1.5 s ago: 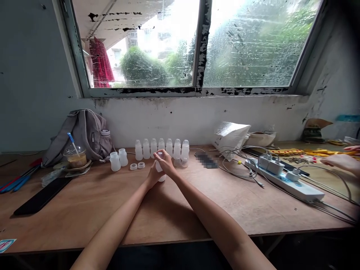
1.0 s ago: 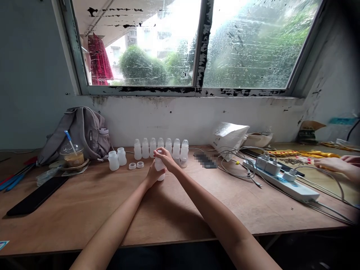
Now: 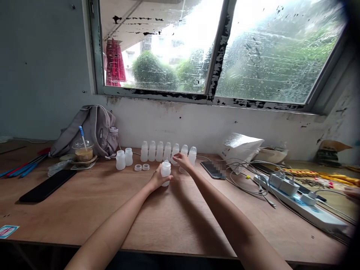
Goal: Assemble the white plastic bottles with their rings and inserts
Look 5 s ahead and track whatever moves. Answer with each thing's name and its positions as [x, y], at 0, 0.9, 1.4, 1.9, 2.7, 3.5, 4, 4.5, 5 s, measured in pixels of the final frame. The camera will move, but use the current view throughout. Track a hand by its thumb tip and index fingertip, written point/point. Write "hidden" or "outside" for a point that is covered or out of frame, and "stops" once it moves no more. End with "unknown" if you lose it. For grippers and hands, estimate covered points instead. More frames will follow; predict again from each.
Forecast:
white plastic bottle: [165, 175] [166, 175] [167, 175] [166, 177] [162, 180] [163, 175] [163, 173] [145, 148] [137, 153]
clear dome cap: [175, 160] hidden hidden hidden hidden hidden hidden [179, 168] [179, 168]
white screw ring: [166, 165] [166, 165] hidden hidden [172, 168] [175, 166] [174, 172] [172, 173] [171, 171]
clear silicone nipple: [166, 160] hidden hidden hidden [176, 164] [179, 164] [177, 170] [174, 171] [172, 169]
right hand: [173, 157]/[173, 157] [172, 161]/[170, 159] [170, 164]/[169, 167] [171, 163]/[170, 167] [181, 159]/[178, 164] [180, 161]/[178, 161] [177, 164]/[177, 166] [172, 167]/[171, 170] [173, 166]/[172, 169]

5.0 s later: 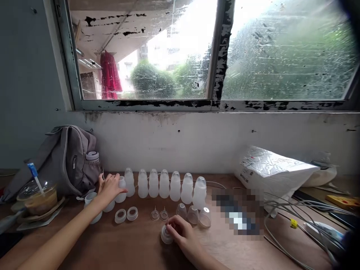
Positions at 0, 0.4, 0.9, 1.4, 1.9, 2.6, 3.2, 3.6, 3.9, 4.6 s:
white screw ring: [166, 235] [168, 235] [172, 236] [171, 234] [167, 240] outside [141, 235] [138, 223] stops
clear silicone nipple: [168, 231] [170, 231] [175, 234] [174, 231] [173, 239] outside [172, 212] [172, 211] [173, 217] [173, 220]
right hand: [169, 225]/[168, 229] [169, 230]/[168, 231] [173, 238]/[175, 237] [174, 235]/[176, 234] [174, 248]/[174, 242] outside/[171, 268] [175, 216]/[172, 208] [171, 210]/[171, 206] [174, 217]/[172, 214] [174, 219]/[173, 215]

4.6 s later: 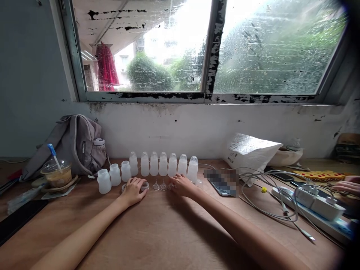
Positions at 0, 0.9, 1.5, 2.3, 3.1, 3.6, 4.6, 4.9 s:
white plastic bottle: [134, 165] [134, 167] [155, 167] [165, 205] [142, 239] [148, 214] [156, 206] [143, 192]
clear dome cap: [133, 155] [134, 156] [136, 156] [145, 200] [160, 209] [173, 209] [178, 203] [182, 192]
white screw ring: hidden hidden [142, 160] [152, 201] [157, 219] [166, 210] [172, 204] [154, 182]
left hand: [147, 189]/[147, 183] [137, 156]/[134, 152] [142, 158]/[139, 153] [153, 206]/[151, 192] [157, 209]/[161, 201] [146, 194]/[155, 195] [155, 207]/[152, 207] [139, 190]/[143, 198]
right hand: [172, 187]/[171, 184] [176, 207]/[173, 208] [177, 205]/[176, 187] [172, 220]/[166, 198] [170, 229]/[162, 204] [169, 219]/[169, 205] [178, 191]/[178, 203] [182, 192]/[184, 188]

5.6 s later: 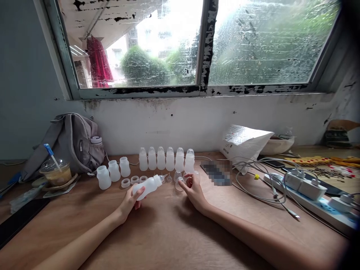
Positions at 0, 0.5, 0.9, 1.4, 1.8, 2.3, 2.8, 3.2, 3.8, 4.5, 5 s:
white plastic bottle: [145, 189] [155, 204] [154, 206] [153, 204] [153, 201] [152, 200] [155, 187] [150, 195] [151, 193] stops
white screw ring: [157, 181] [169, 197] [168, 199] [167, 198] [167, 197] [167, 196] [169, 192] [167, 196] [165, 193] stops
clear silicone nipple: [163, 178] [173, 196] [173, 196] [173, 196] [173, 194] [172, 194] [173, 193] [172, 197] [170, 193] stops
left hand: [144, 188]/[145, 189] [153, 210]/[155, 198] [154, 215]/[153, 202] [157, 212]/[153, 202] [158, 209]/[153, 201] [150, 194]/[153, 203] [142, 185]/[146, 179] [144, 185]/[146, 194] stops
right hand: [179, 183]/[183, 179] [169, 191]/[169, 193] [167, 197]/[168, 199] [168, 195]/[169, 200] [169, 192]/[169, 199] [168, 199]/[166, 195] [169, 192]/[169, 192] [166, 203]/[166, 192] [173, 187]/[173, 196] stops

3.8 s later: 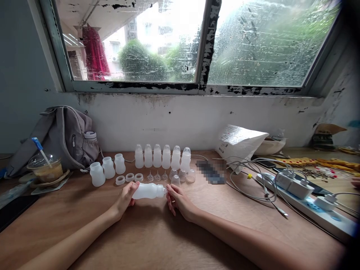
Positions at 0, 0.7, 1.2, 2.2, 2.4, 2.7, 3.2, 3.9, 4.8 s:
white plastic bottle: [146, 191] [145, 190] [146, 189] [146, 189] [146, 189] [145, 191] [134, 160] [130, 162] [130, 161]
white screw ring: [161, 191] [160, 189] [161, 189] [158, 194] [157, 194] [158, 195] [158, 197] [157, 198] [155, 205]
clear silicone nipple: [166, 191] [165, 190] [165, 189] [162, 195] [162, 194] [162, 195] [162, 196] [162, 197] [160, 203]
right hand: [168, 185]/[169, 194] [168, 187]/[169, 193] [169, 185]/[169, 193] [165, 189]/[167, 192] [165, 190]/[166, 192] [165, 191]/[166, 192] [164, 191]/[166, 193] [164, 192]/[166, 193] [160, 206]/[159, 201]

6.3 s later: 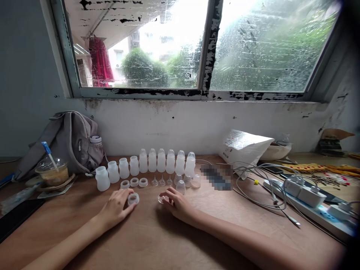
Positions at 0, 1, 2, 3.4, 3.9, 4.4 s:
white screw ring: [133, 199] [124, 188] [123, 195] stops
clear silicone nipple: [161, 200] [151, 191] [161, 192] stops
white bottle with clear cap: [143, 160] [143, 160] [153, 190] [163, 206] [172, 220] [175, 220]
left hand: [135, 205]/[135, 197] [131, 186]/[131, 178] [152, 188]/[151, 171] [163, 216]/[164, 205] [168, 226]/[169, 208] [171, 229]/[171, 209]
right hand: [165, 201]/[160, 198] [161, 196]/[156, 186] [170, 202]/[164, 194] [166, 211]/[164, 196] [180, 231]/[176, 217] [183, 220]/[182, 216]

